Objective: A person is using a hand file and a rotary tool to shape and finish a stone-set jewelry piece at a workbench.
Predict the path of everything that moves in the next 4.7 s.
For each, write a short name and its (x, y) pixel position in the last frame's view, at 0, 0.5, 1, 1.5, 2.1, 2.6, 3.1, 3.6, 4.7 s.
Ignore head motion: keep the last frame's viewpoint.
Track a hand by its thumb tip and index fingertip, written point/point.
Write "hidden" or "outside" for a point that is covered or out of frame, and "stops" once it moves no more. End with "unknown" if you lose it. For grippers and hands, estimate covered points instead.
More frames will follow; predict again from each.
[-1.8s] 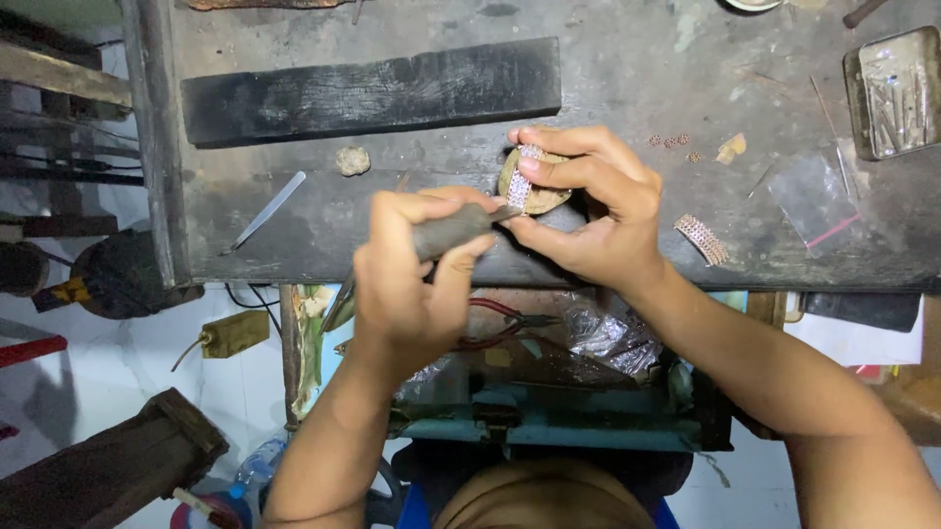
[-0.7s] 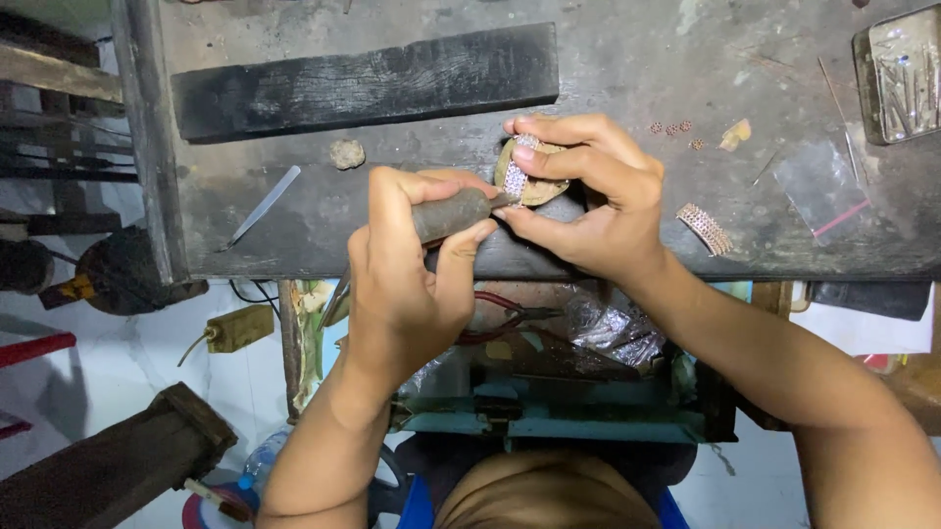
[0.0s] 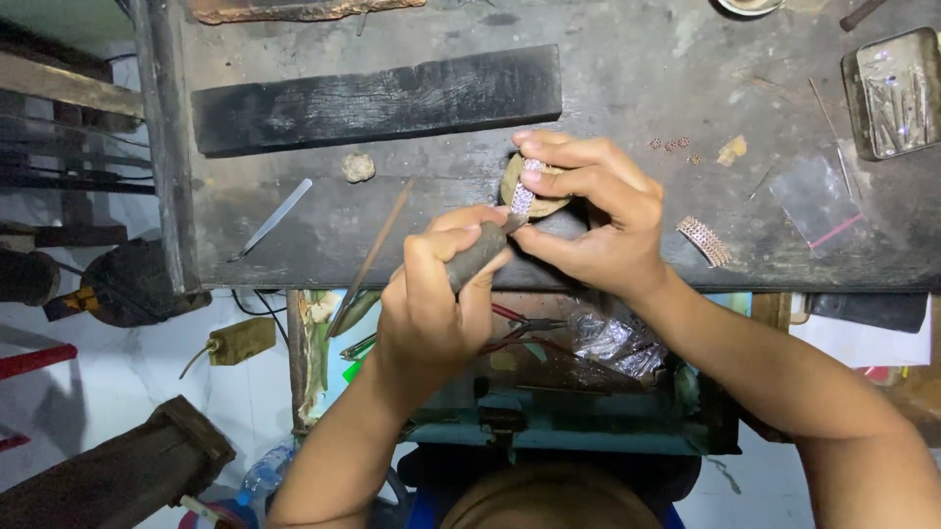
curved stone-set jewelry piece: (525, 191) (526, 191) (528, 188) (528, 186) (528, 191) (528, 190) (528, 188) (529, 190) (556, 307)
gray-handled flat blade tool: (476, 254) (481, 243) (461, 230) (488, 241) (461, 229) (480, 237) (473, 241) (479, 231) (492, 304)
left hand: (496, 250)/(472, 253) (496, 241)/(469, 240) (483, 235)/(451, 218) (504, 242)/(476, 235) (484, 233)/(454, 215) (493, 233)/(471, 227) (487, 238)/(462, 240) (488, 234)/(476, 216) (509, 324)/(530, 313)
right hand: (507, 210)/(530, 186) (507, 220)/(533, 191) (501, 221)/(530, 185) (505, 212)/(530, 185) (500, 223)/(531, 183) (506, 215)/(532, 185) (503, 218)/(533, 187) (507, 221)/(530, 187) (545, 326)/(585, 299)

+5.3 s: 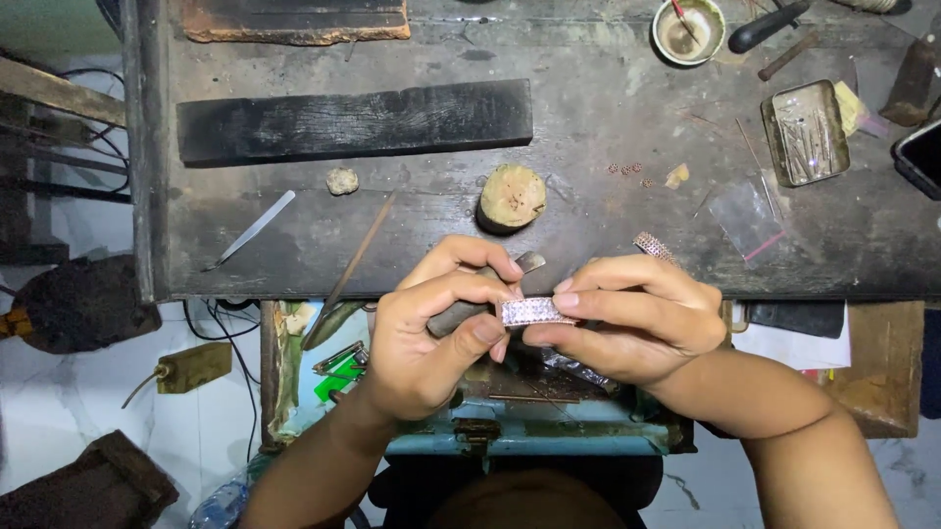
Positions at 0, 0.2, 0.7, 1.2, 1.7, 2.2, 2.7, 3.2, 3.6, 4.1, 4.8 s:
gray-handled flat blade tool: (479, 295) (483, 294) (480, 294) (475, 294) (472, 296) (476, 297) (475, 298) (481, 296) (475, 295) (464, 290) (445, 292)
left hand: (497, 316)/(517, 305) (494, 314)/(517, 313) (492, 310)/(517, 307) (491, 309)/(517, 305) (489, 314)/(512, 301) (488, 317)/(516, 307) (493, 322)/(516, 306) (500, 329)/(514, 322) (503, 343)/(509, 324) (495, 311)/(503, 299) (517, 327)/(497, 299)
right hand: (530, 334)/(567, 300) (534, 358)/(570, 296) (531, 354)/(566, 293) (535, 363)/(566, 288) (530, 341)/(561, 291) (521, 329)/(559, 304) (526, 337)/(561, 297) (536, 340)/(558, 293) (522, 320)/(537, 290) (554, 358)/(551, 292) (548, 303)/(547, 291)

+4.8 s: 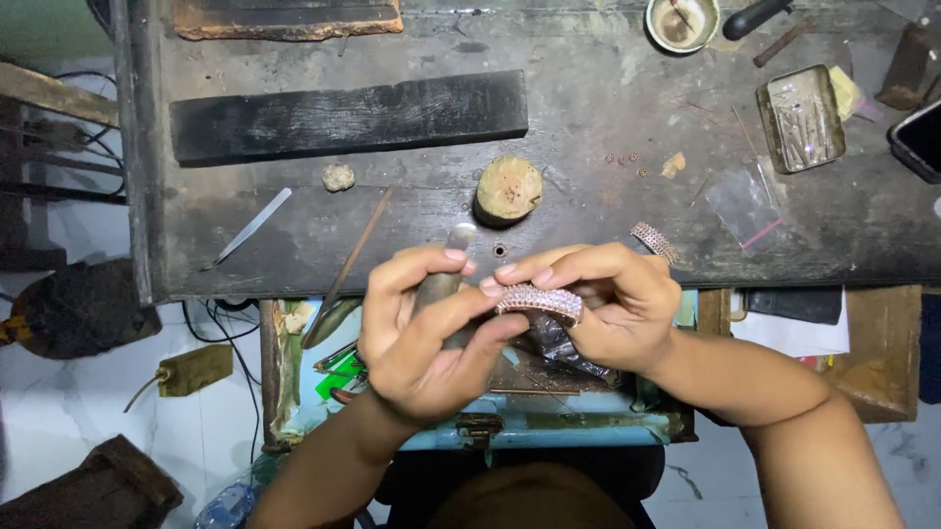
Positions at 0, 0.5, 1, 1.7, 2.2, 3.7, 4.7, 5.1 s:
curved stone-set jewelry piece: (540, 300) (550, 300) (551, 312) (559, 296) (559, 208) (555, 204) (574, 245) (561, 246)
gray-handled flat blade tool: (443, 285) (447, 300) (446, 300) (479, 381) (471, 391) (479, 392) stops
nail clipper with green lever: (337, 357) (337, 357) (337, 357) (337, 357) (337, 357) (344, 359) (461, 225) (469, 212)
left hand: (515, 320)/(495, 292) (521, 328)/(502, 304) (515, 313)/(499, 300) (501, 385)/(514, 354) (475, 391)/(484, 368) (328, 382)/(333, 370) (458, 271)/(441, 148) (481, 248)/(440, 151)
right hand: (546, 295)/(545, 283) (540, 304)/(560, 286) (534, 326)/(559, 296) (550, 296)/(560, 276) (559, 230)/(574, 195) (549, 212)/(559, 186) (564, 251)/(570, 222) (546, 252)/(554, 223)

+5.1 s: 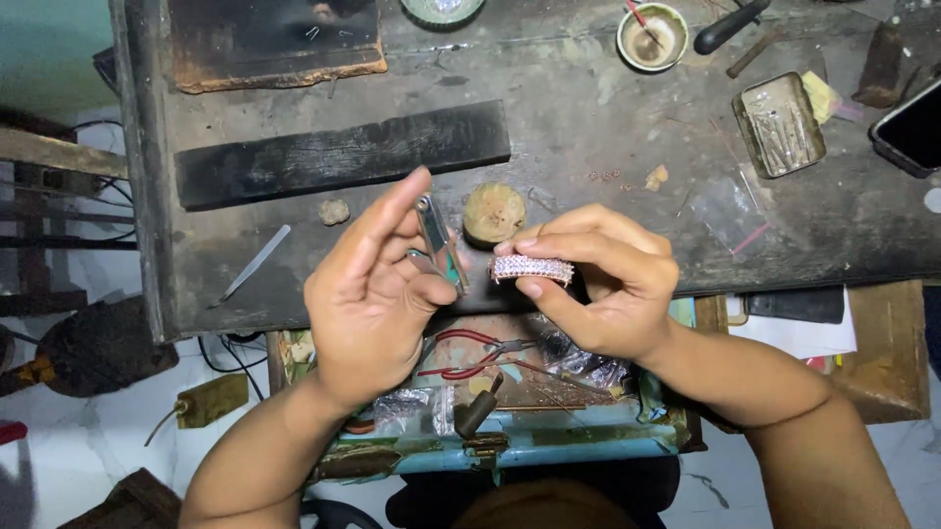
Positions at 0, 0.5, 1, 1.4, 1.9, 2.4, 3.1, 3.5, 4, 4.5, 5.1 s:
nail clipper with green lever: (440, 242) (452, 277) (425, 256) (459, 301) (472, 301) (475, 300) (461, 276) (465, 283) (467, 280) (460, 277) (475, 286)
left hand: (456, 274)/(411, 186) (465, 314)/(432, 240) (430, 289)/(395, 210) (471, 317)/(450, 273) (470, 320)/(455, 285) (470, 318)/(459, 285) (453, 283)/(456, 256) (463, 300)/(455, 261) (463, 296)/(457, 260) (450, 279)/(443, 259) (471, 293)/(463, 271)

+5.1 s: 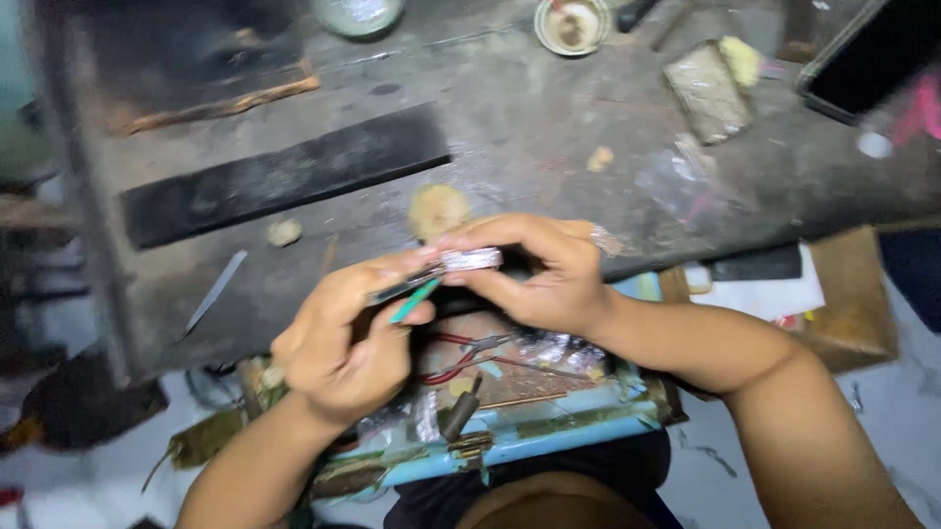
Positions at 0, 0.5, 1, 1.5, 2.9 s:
nail clipper with green lever: (409, 288) (422, 311) (425, 313) (409, 295) (393, 275)
left hand: (410, 295)/(399, 275) (439, 325)/(412, 297) (442, 323)/(414, 300) (422, 302)/(397, 276) (398, 274)/(395, 265)
right hand: (450, 278)/(457, 244) (455, 277)/(472, 259) (455, 280)/(469, 260) (455, 274)/(473, 253) (449, 277)/(464, 258)

